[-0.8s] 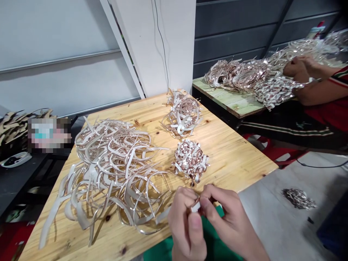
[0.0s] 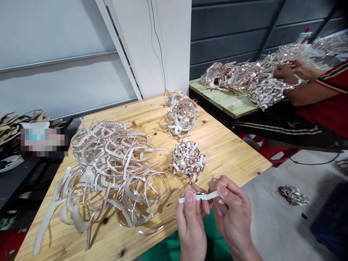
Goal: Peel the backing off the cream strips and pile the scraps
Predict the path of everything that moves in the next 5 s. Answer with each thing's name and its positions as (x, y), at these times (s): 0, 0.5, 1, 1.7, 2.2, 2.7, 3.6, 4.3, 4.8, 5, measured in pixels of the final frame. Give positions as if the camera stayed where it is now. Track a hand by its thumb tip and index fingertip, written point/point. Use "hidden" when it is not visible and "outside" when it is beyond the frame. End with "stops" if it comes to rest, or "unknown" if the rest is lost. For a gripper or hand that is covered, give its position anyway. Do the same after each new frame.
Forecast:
cream strip with metallic edge: (196, 197) (199, 194) (195, 194) (199, 195) (186, 192) (175, 204) (175, 201) (186, 195) (184, 199) (188, 201)
left hand: (189, 189)/(201, 210) (181, 187)/(195, 209) (196, 188)/(204, 196) (193, 182)/(200, 204) (163, 194)/(174, 204) (157, 209)/(180, 214) (194, 195)/(202, 210) (206, 208)/(217, 207) (198, 215)/(207, 209) (200, 220)/(209, 217)
right hand: (216, 182)/(220, 207) (222, 177)/(225, 200) (214, 170)/(219, 187) (230, 171)/(232, 194) (264, 177)/(245, 188) (190, 198)/(190, 212) (207, 188)/(218, 199) (209, 208)/(201, 201) (209, 212)/(206, 225) (210, 211)/(212, 225)

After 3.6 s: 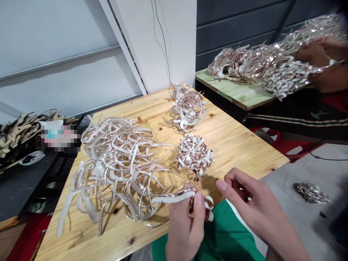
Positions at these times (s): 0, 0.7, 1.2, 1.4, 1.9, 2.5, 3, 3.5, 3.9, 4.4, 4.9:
cream strip with metallic edge: (179, 196) (191, 190) (189, 194) (193, 196) (196, 192) (185, 193) (173, 195) (179, 203) (178, 190) (180, 189) (174, 188)
left hand: (200, 191)/(208, 206) (212, 204)/(224, 204) (204, 211)/(213, 204) (206, 216)/(216, 213) (211, 214)/(216, 228) (204, 201)/(210, 216) (184, 188)/(197, 201) (193, 192)/(202, 190) (183, 190)/(192, 189) (172, 185)/(186, 197) (188, 189)/(190, 191)
right hand: (213, 184)/(225, 196) (215, 205)/(207, 198) (215, 209)/(212, 221) (216, 208)/(218, 221) (225, 192)/(228, 205) (224, 202)/(219, 206) (214, 195)/(213, 195) (195, 190)/(209, 204) (198, 189)/(209, 208) (206, 175)/(211, 193) (193, 194)/(201, 208)

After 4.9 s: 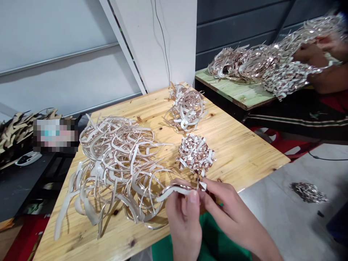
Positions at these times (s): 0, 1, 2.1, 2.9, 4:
cream strip with metallic edge: (177, 188) (187, 191) (184, 200) (174, 200) (160, 152)
peeled backing scrap: hidden (227, 181) (236, 175) (215, 185) hidden
left hand: (190, 190)/(193, 192) (180, 187)/(193, 194) (193, 185)/(206, 194) (178, 183)/(187, 189) unknown
right hand: (196, 195)/(204, 209) (225, 175)/(222, 198) (232, 167)/(236, 191) (210, 180)/(212, 198) (201, 167)/(210, 156)

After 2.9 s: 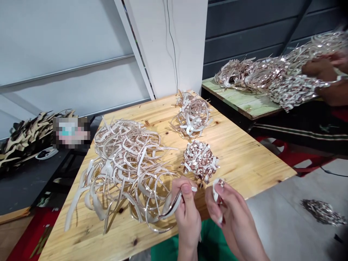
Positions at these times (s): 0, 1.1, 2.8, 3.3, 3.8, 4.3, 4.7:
cream strip with metallic edge: (176, 203) (166, 157) stops
peeled backing scrap: (217, 191) hidden (180, 86) (181, 82) hidden hidden hidden
cream strip with metallic edge: hidden hidden hidden hidden (208, 124) (219, 127) (229, 148)
right hand: (213, 185)/(213, 203) (204, 172)/(213, 163) (174, 85)/(176, 84) (174, 79)/(175, 81) (215, 133)/(216, 138) (230, 125)/(228, 133) (252, 131)/(236, 137)

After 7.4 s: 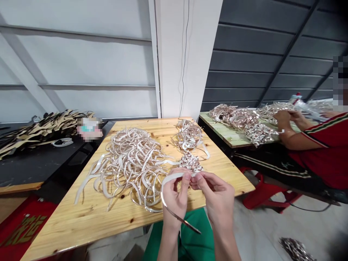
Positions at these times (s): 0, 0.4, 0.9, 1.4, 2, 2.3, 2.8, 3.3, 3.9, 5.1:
cream strip with metallic edge: (163, 194) (172, 190) (177, 193) (167, 192) (164, 185) (162, 183) (160, 171) (178, 176) (190, 186) (181, 179)
left hand: (189, 172)/(194, 175) (195, 171)/(201, 175) (193, 172)/(200, 176) (178, 170)/(185, 169) (181, 169)/(186, 170) (182, 169)/(188, 170) (185, 168)/(188, 178) (194, 184)/(194, 194) (187, 181)/(190, 196) (187, 176)/(188, 192)
right hand: (196, 173)/(195, 176) (203, 171)/(202, 175) (201, 173)/(201, 174) (184, 169)/(184, 168) (184, 170)/(184, 178) (189, 174)/(189, 177) (193, 177)/(194, 182) (192, 186)/(195, 194) (196, 181)/(196, 192) (192, 176)/(194, 194)

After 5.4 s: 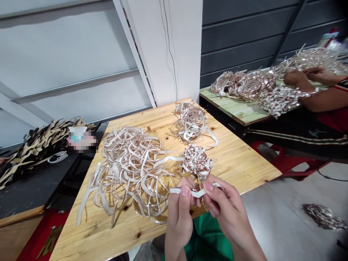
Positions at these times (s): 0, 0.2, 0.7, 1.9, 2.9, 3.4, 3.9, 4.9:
cream strip with metallic edge: (190, 193) (192, 191) (192, 192) (186, 183) (186, 189) (187, 190) (181, 196) (191, 188)
left hand: (185, 185)/(194, 205) (184, 180)/(193, 203) (199, 182)/(204, 197) (169, 181)/(181, 191) (182, 178)/(194, 196) (173, 176)/(184, 197) (163, 191)/(181, 205) (186, 181)/(197, 203)
right hand: (205, 180)/(208, 205) (213, 175)/(218, 200) (221, 171)/(224, 194) (225, 170)/(216, 176) (203, 178)/(202, 200) (213, 170)/(213, 188) (190, 192)/(190, 205) (211, 177)/(218, 197)

